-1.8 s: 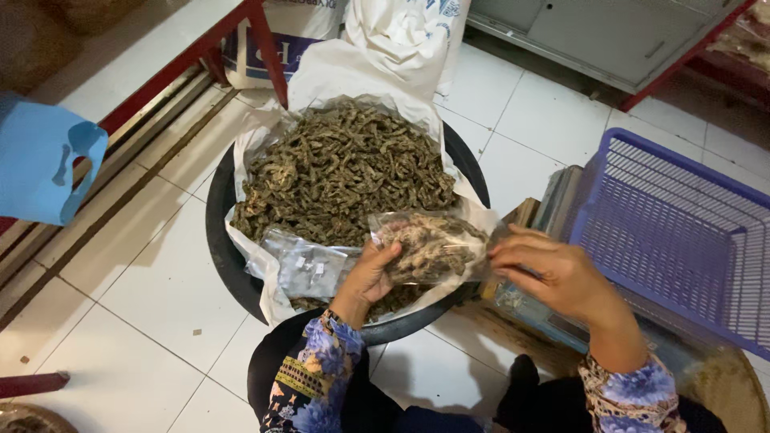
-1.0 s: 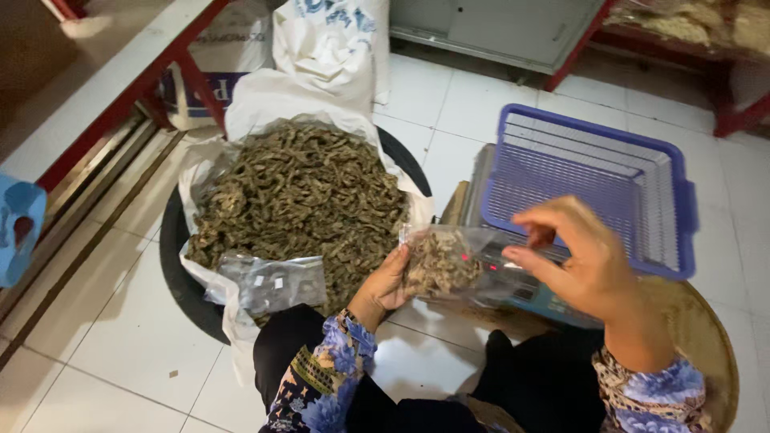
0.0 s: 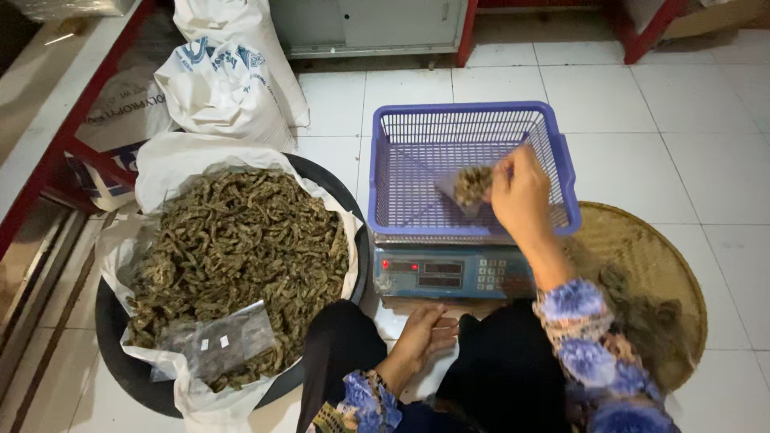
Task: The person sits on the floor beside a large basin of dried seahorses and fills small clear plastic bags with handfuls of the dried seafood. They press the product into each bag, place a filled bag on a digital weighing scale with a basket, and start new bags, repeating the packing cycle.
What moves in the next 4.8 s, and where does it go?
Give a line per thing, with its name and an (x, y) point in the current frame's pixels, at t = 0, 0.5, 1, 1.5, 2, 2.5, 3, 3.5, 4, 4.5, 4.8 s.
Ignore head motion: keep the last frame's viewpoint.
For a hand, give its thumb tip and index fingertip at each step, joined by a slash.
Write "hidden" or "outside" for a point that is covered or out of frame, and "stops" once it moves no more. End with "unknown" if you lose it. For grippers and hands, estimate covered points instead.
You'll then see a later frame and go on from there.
filled clear plastic bag of dried seafood: (470, 188) (467, 205) stops
small dried seafood piece: hidden hidden hidden hidden hidden hidden hidden (325, 273) (459, 280) (500, 212) (486, 221)
left hand: (441, 308)/(443, 310) (446, 313)/(448, 316) (461, 315)/(463, 317) (485, 348)/(479, 335) (464, 365)/(455, 349) (455, 358)/(446, 341) (466, 364)/(456, 346) (461, 370)/(452, 352) (464, 387)/(457, 364) (447, 375)/(437, 354) (450, 374)/(443, 354)
right hand: (499, 163)/(505, 168) (522, 219)/(532, 214) (614, 234)/(623, 227) (483, 292)/(491, 293) (324, 271)/(327, 266) (317, 262)/(312, 246) (322, 260)/(318, 252) (316, 284)/(323, 285) (487, 283)/(479, 268) (502, 218)/(503, 222) (498, 236)/(492, 226)

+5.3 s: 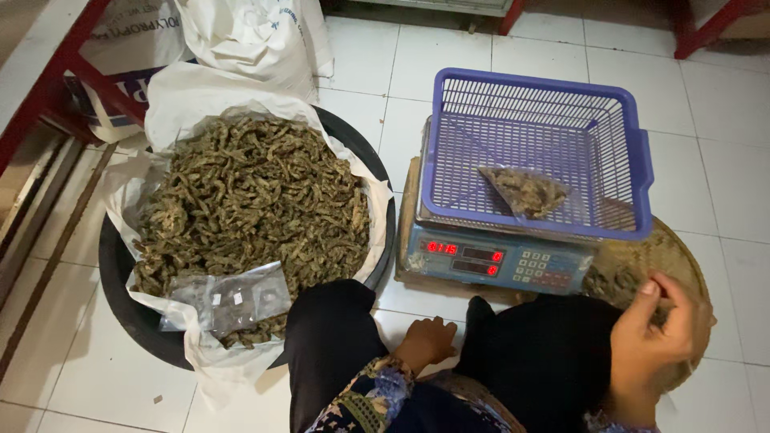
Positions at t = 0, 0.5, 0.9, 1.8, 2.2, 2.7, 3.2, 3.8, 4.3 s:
filled clear plastic bag of dried seafood: (526, 192) (526, 192) (538, 194) (688, 277) hidden hidden hidden hidden hidden
clear plastic bag with small white label: hidden hidden hidden hidden hidden hidden (250, 295) (228, 290) (400, 295)
left hand: (455, 354)/(447, 332) (442, 337)/(439, 314) (332, 270)/(328, 255) (269, 260)/(262, 261) (257, 275)/(255, 274) (238, 316)/(228, 308) (286, 311)/(247, 287) (251, 290)/(243, 276) (420, 325)/(423, 316)
right hand: (652, 293)/(652, 288) (582, 222)/(610, 196) (583, 177)/(584, 175) (724, 280)/(723, 284) (658, 294)/(666, 298) (646, 289)/(651, 285) unknown

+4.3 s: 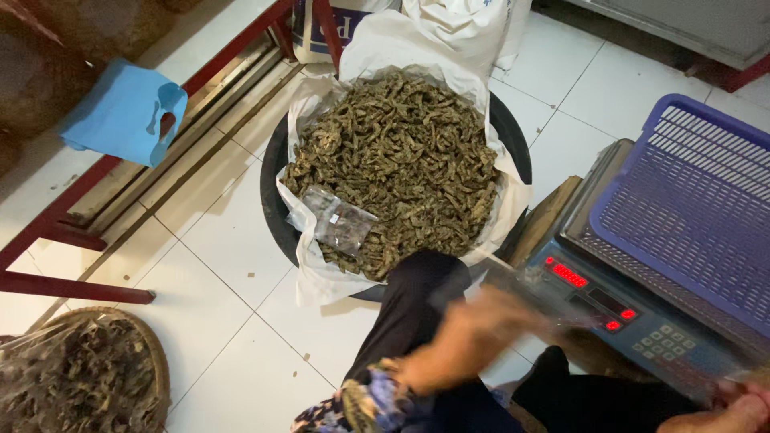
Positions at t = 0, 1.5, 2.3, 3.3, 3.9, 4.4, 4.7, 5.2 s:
clear plastic bag with small white label: (517, 295) (526, 322) (442, 217) (494, 260) (438, 243) (442, 246) (452, 257) (455, 283)
left hand: (520, 332)/(529, 326) (522, 313)/(519, 317) (473, 262)/(468, 257) (482, 289)/(471, 290) (420, 211)/(430, 204) (445, 241)/(445, 212) (449, 243)/(440, 224) (453, 241)/(460, 239)
right hand: (742, 410)/(749, 389) (584, 304)/(595, 294) (494, 267)/(486, 244) (494, 247)/(509, 226) (459, 287)/(451, 259) (441, 278)/(443, 242) (433, 267)/(433, 233) (434, 278)/(444, 245)

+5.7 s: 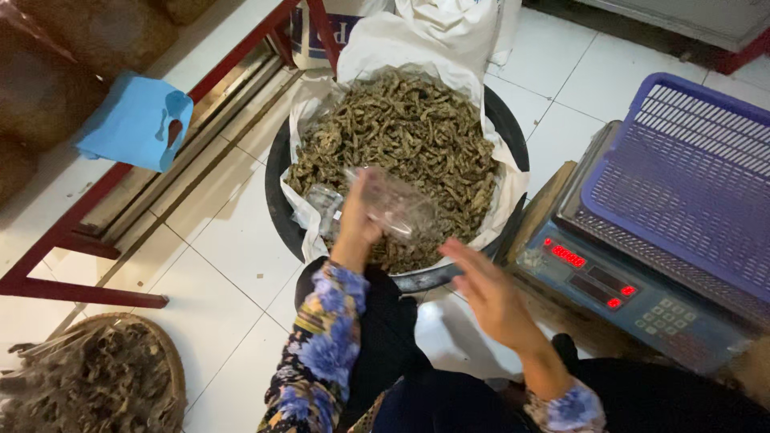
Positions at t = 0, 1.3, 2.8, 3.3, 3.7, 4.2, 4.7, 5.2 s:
clear plastic bag with small white label: (395, 207) (374, 181) (411, 174) (418, 174) (408, 176) (403, 177) (399, 174) (419, 184)
small bunch of dried seafood: hidden (442, 236) (457, 167) (440, 165) (442, 173) (425, 178) (409, 185) (420, 195)
left hand: (363, 174)/(381, 172) (318, 158)/(354, 151) (356, 161)/(400, 153) (359, 163)/(393, 161) (344, 160)/(385, 149) (342, 164)/(388, 149) (343, 164)/(394, 137) (381, 153)/(400, 145)
right hand: (459, 281)/(449, 251) (441, 234)/(445, 225) (469, 180)/(483, 170) (448, 181)/(455, 171) (445, 190)/(444, 175) (442, 203)/(429, 189) (433, 215)/(400, 185) (457, 224)/(422, 208)

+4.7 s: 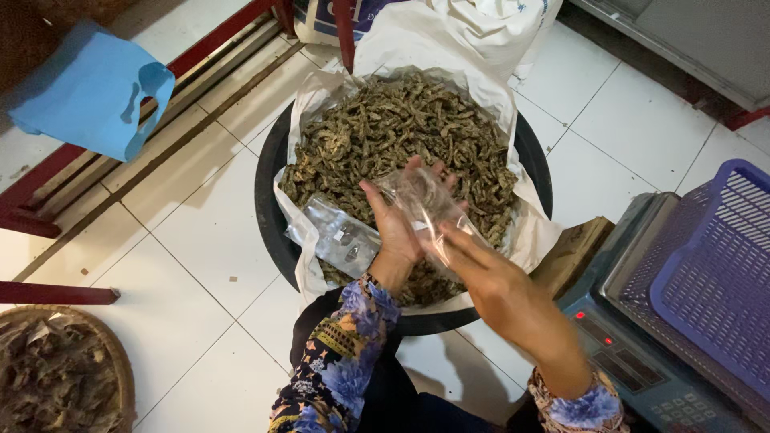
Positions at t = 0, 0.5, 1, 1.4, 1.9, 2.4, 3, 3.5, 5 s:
clear plastic bag with small white label: (427, 214) (445, 224) (464, 216) (471, 241) (470, 241) (469, 236) (420, 198) (406, 163) (407, 175)
small bunch of dried seafood: (445, 238) (452, 245) (458, 234) (454, 241) (464, 242) (456, 236) (404, 214) (383, 192) (395, 193)
left hand: (359, 186)/(418, 160) (401, 177)/(422, 168) (398, 177)/(417, 171) (428, 191)/(460, 195) (433, 195)/(464, 204) (427, 205)/(451, 198) (334, 168)/(375, 168) (322, 170)/(362, 161) (337, 169)/(371, 162)
right hand: (468, 276)/(436, 238) (490, 286)/(455, 264) (553, 289)/(518, 268) (537, 310)/(500, 270) (514, 305)/(495, 261) (520, 299)/(504, 261) (582, 246)/(590, 230) (367, 290)/(383, 245) (484, 255)/(486, 229)

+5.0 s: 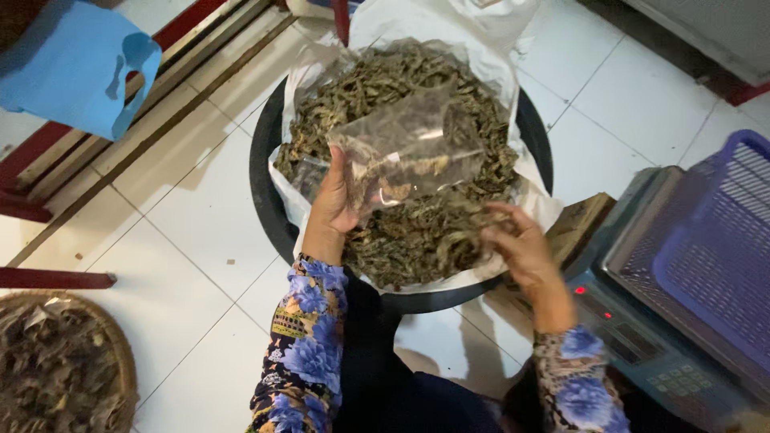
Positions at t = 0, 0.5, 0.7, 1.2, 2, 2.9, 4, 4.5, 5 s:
clear plastic bag with small white label: (407, 153) (435, 165) (432, 159) (437, 162) (461, 198) (485, 210) (485, 206) (470, 197) (461, 199)
small bunch of dried seafood: (395, 171) (425, 177) (421, 175) (421, 178) hidden hidden hidden hidden hidden
handful of long curled dried seafood: (479, 229) (601, 165) (661, 159) (545, 173) (508, 205) (487, 207) (492, 211) (479, 196) (467, 189)
left hand: (334, 146)/(369, 139) (368, 156)/(399, 148) (367, 154)/(394, 145) (376, 154)/(398, 150) (417, 173)/(427, 169) (441, 185)/(465, 187) (456, 216)/(455, 162) (450, 205)/(445, 163) (435, 190)/(435, 179)
right hand: (485, 234)/(486, 207) (617, 198)/(643, 161) (665, 188)/(697, 157) (551, 204)/(576, 167) (528, 228)/(529, 189) (521, 198)/(503, 181) (544, 239)/(533, 220) (530, 205)/(532, 191) (510, 203)/(499, 187)

